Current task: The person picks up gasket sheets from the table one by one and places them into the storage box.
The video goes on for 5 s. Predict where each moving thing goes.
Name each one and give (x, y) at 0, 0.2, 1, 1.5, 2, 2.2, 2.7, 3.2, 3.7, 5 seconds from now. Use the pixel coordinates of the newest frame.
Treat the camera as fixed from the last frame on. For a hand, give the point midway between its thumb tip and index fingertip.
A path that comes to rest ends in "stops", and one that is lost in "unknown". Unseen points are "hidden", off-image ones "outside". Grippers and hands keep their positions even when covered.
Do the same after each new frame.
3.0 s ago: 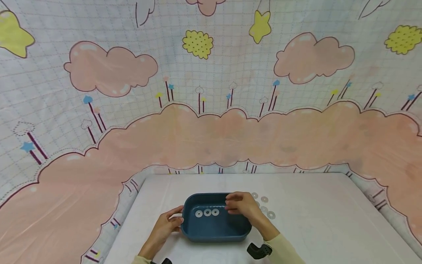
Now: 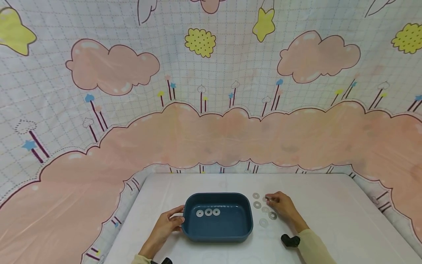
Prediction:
silver metal washer: (266, 199) (266, 199) (269, 201) (270, 198) (265, 197) (261, 197) (249, 195) (235, 194) (221, 197) (198, 217)
right hand: (263, 199) (263, 200) (267, 199) (267, 196) (262, 195) (259, 195) (246, 193) (233, 191) (218, 196) (195, 214)

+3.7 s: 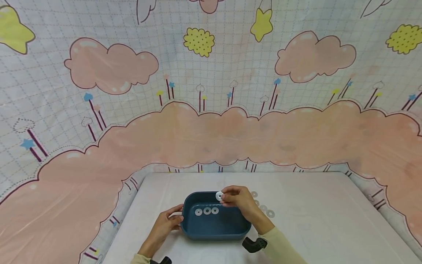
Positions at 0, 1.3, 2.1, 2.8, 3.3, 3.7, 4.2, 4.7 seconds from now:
silver metal washer: (220, 196) (197, 216) (198, 219) stops
right hand: (217, 194) (194, 213) (196, 217) (201, 211) (212, 200) (228, 193) (246, 190) (253, 189)

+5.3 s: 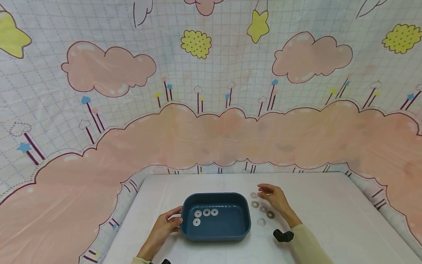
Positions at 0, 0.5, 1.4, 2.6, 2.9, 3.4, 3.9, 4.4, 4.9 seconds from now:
silver metal washer: (253, 195) (253, 195) (253, 195) (257, 193) (259, 191) (260, 190) (259, 192) (254, 192) (243, 195)
right hand: (254, 189) (250, 190) (250, 194) (256, 191) (257, 188) (258, 188) (256, 189) (252, 190) (241, 193)

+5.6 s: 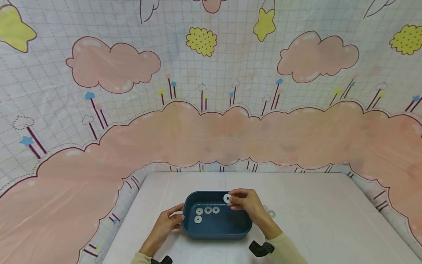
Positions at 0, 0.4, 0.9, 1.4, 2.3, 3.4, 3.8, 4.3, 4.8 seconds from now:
silver metal washer: (228, 198) (220, 202) (211, 208) (207, 216) (207, 220) stops
right hand: (225, 196) (216, 200) (208, 205) (204, 214) (207, 215) (226, 198) (239, 194) (253, 196) (266, 199)

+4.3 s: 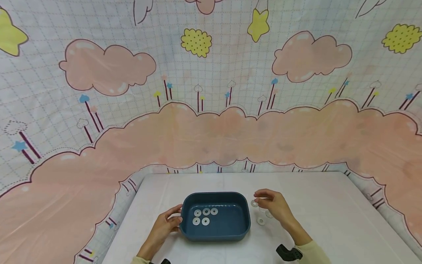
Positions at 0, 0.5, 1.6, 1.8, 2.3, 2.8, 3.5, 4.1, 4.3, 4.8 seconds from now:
silver metal washer: (269, 213) (269, 213) (269, 213) (269, 213) (269, 213) (271, 214) (273, 212) (268, 205) (265, 203) (257, 199)
right hand: (251, 197) (263, 199) (267, 210) (266, 213) (265, 213) (267, 214) (269, 209) (265, 202) (262, 200) (254, 196)

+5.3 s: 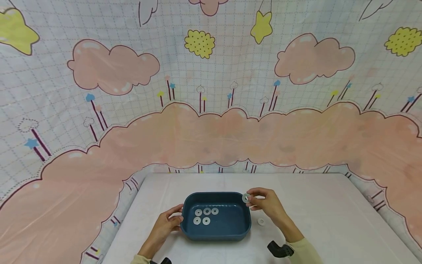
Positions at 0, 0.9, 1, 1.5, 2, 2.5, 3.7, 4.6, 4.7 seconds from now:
silver metal washer: (246, 198) (226, 200) (224, 201) (219, 204) (215, 211) (215, 217) stops
right hand: (244, 195) (222, 197) (220, 198) (215, 201) (211, 207) (212, 214) (216, 212) (243, 201) (246, 200)

